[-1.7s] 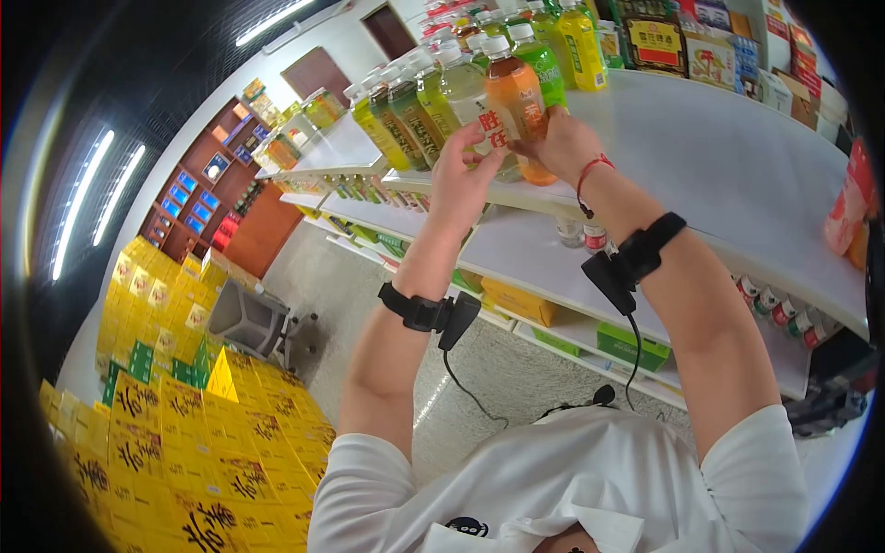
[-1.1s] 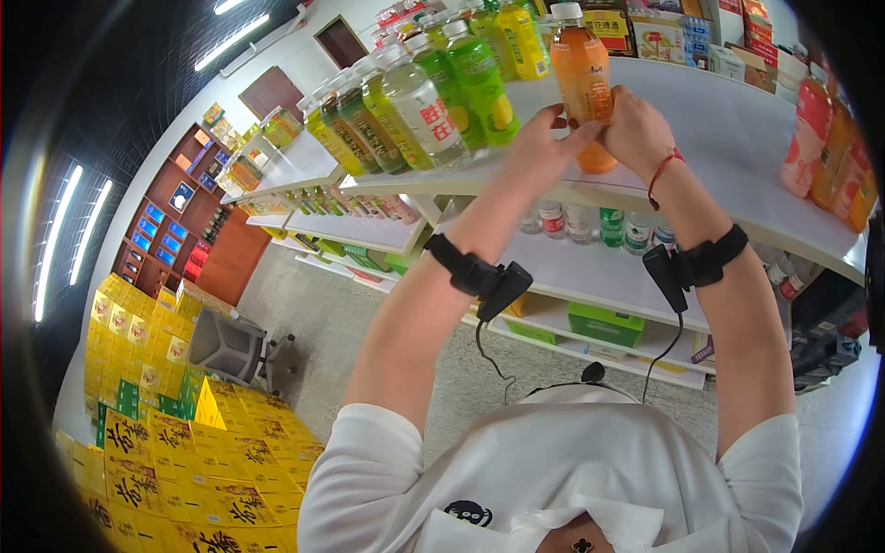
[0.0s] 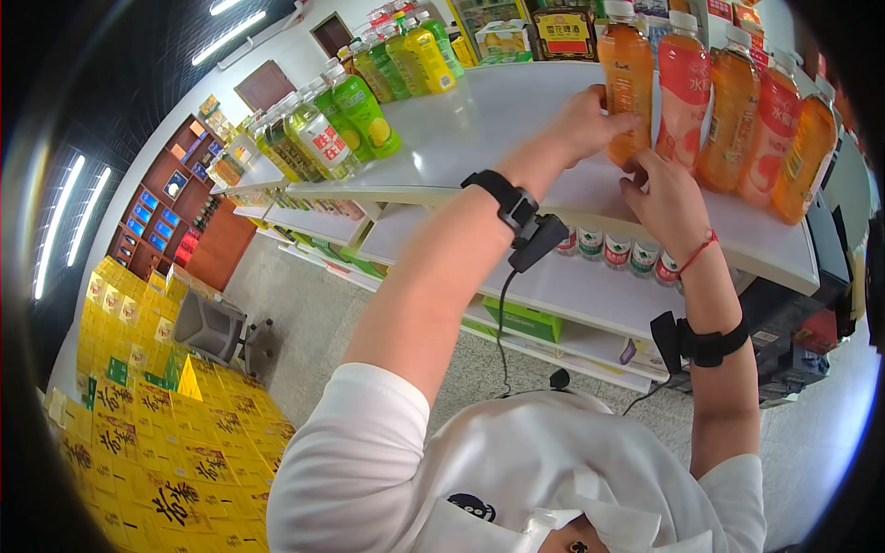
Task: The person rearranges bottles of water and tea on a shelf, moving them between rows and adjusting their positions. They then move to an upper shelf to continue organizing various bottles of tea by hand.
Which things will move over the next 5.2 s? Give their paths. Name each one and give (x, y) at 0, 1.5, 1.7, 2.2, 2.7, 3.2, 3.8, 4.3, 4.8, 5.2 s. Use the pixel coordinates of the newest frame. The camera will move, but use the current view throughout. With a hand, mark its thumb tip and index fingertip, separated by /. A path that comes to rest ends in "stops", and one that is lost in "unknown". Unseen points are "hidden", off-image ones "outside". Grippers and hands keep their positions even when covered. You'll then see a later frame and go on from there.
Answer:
bright green lemon drink bottle: (365, 113) (376, 107) (410, 103) (555, 83) (570, 84) stops
clear water bottle with red lettering: (319, 138) (319, 138) (319, 138) (319, 138) (319, 138) (319, 138) (319, 132) (436, 93) (506, 80) (502, 77)
yellow-green drink bottle: (296, 145) (296, 145) (296, 145) (296, 145) (296, 145) (296, 145) (306, 139) (309, 133) stops
left hand: (636, 119)/(624, 105) (347, 155)/(339, 140) (410, 128)/(415, 121) (566, 117)/(554, 101) (580, 114)/(571, 94) (342, 142)/(329, 132) (307, 164)/(293, 154) (331, 149)/(305, 154) (331, 149)/(306, 156) (334, 145)/(318, 146)
right hand: (630, 184)/(633, 172) (378, 133)/(399, 119) (424, 131)/(443, 120) (560, 143)/(582, 116) (584, 160)/(588, 131) (384, 166)/(390, 140) (318, 163)/(345, 143) (424, 124)/(461, 106) (490, 113)/(527, 101) (492, 119)/(525, 106)

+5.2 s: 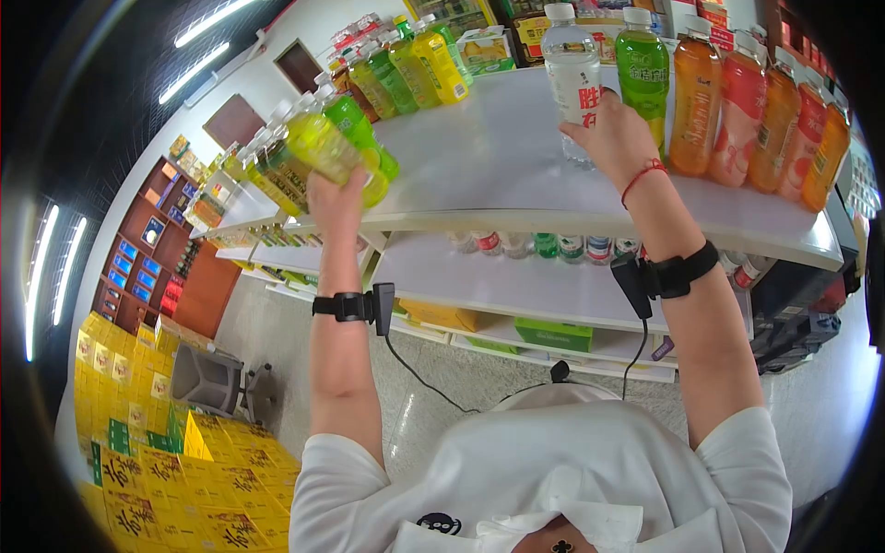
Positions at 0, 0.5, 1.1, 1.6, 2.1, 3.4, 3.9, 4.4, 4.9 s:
yellow-green drink bottle: (330, 152) (496, 99) (524, 88) stops
bright green lemon drink bottle: (355, 127) (355, 127) (355, 127) (355, 127) (353, 132) (464, 99) (470, 102) stops
dark green and gold tea bottle: (290, 165) (290, 165) (290, 165) (290, 165) (298, 166) (428, 107) (433, 104) stops
left hand: (360, 165)/(335, 168) (520, 130)/(489, 117) (549, 128)/(507, 108) (314, 180)/(285, 183) (321, 182)/(300, 194) (447, 137)/(425, 133) (451, 135)/(426, 129) stops
right hand: (567, 129)/(597, 115) (594, 168)/(599, 134) (581, 181)/(582, 150) (391, 187)/(407, 147) (355, 173)/(389, 140) (462, 140)/(491, 126) (474, 149)/(502, 112) (479, 142)/(501, 104) (486, 142)/(499, 103)

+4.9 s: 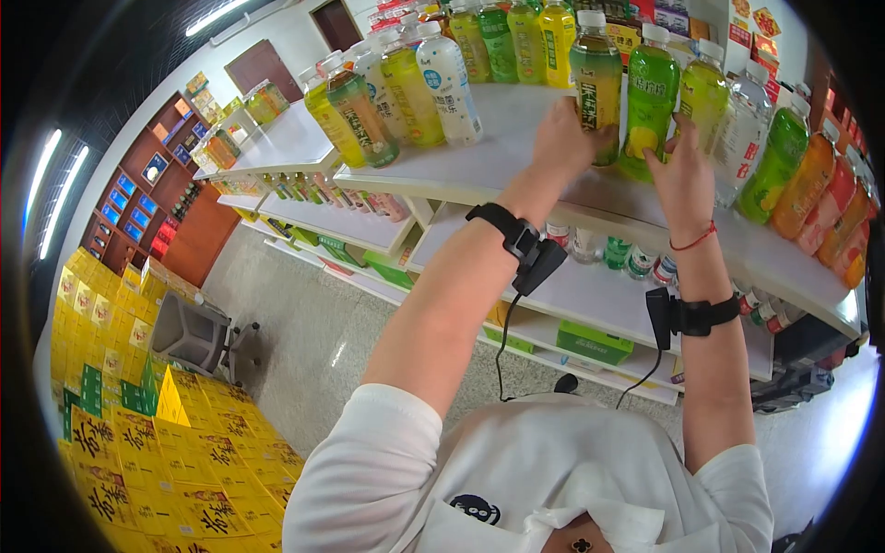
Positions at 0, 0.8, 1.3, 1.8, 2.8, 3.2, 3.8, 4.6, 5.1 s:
dark green and gold tea bottle: (361, 115) (361, 115) (358, 107) (402, 112) (535, 89) (533, 89) (504, 83) (494, 81) (488, 81)
yellow-green drink bottle: (333, 122) (333, 122) (334, 114) (372, 114) (490, 86) (491, 84) (427, 107) (501, 90) (550, 85)
left hand: (613, 130)/(580, 113) (337, 128)/(311, 122) (349, 135)/(336, 130) (382, 144)/(372, 134) (503, 129)/(467, 110) (506, 131)/(470, 109) (452, 149)/(425, 140) (517, 144)/(490, 128) (569, 133)/(537, 120)
right hand: (651, 151)/(677, 119) (415, 164)/(432, 133) (362, 152)/(386, 137) (404, 159)/(437, 140) (530, 145)/(562, 132) (530, 145)/(561, 134) (502, 138)/(532, 122) (557, 154)/(554, 147) (601, 186)/(594, 183)

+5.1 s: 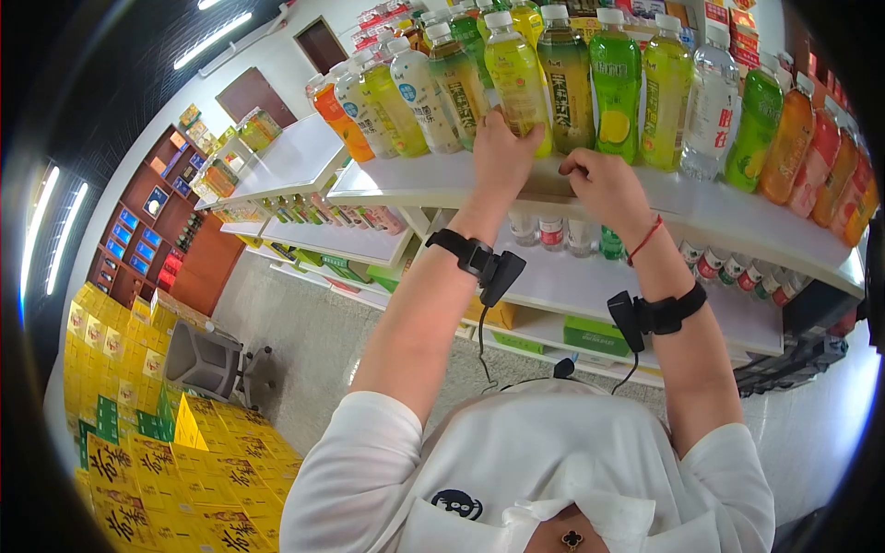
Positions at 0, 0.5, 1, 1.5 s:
right hand: (575, 174)/(569, 172) (575, 175)/(567, 175) (574, 179)/(567, 178) (581, 157)/(593, 133)

